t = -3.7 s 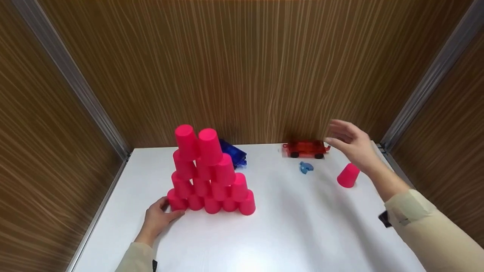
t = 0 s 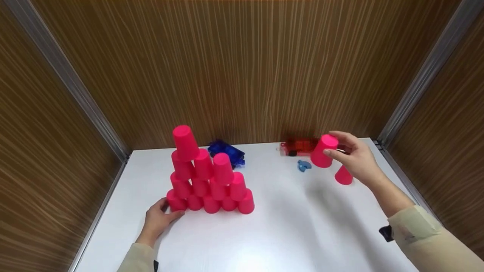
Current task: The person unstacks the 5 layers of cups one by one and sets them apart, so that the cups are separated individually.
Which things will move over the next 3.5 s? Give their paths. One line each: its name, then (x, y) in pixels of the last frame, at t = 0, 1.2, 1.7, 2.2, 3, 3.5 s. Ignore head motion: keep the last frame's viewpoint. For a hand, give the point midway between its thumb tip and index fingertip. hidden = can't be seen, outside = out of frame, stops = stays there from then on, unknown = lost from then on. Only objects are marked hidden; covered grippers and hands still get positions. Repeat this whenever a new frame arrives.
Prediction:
pink plastic cup: (324, 151) (360, 183) (359, 187) stops
right hand: (331, 141) (367, 173) (365, 176) (362, 176) (365, 173) (355, 145)

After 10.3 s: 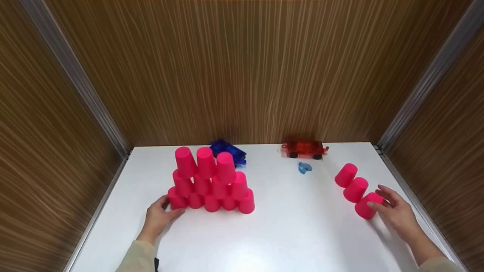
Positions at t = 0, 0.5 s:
right hand: (377, 190) (359, 153)

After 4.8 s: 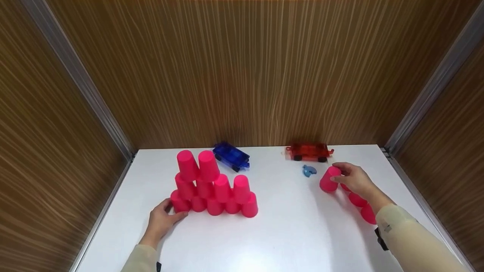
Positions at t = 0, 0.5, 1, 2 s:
right hand: (335, 169) (335, 169) (334, 167) (327, 149)

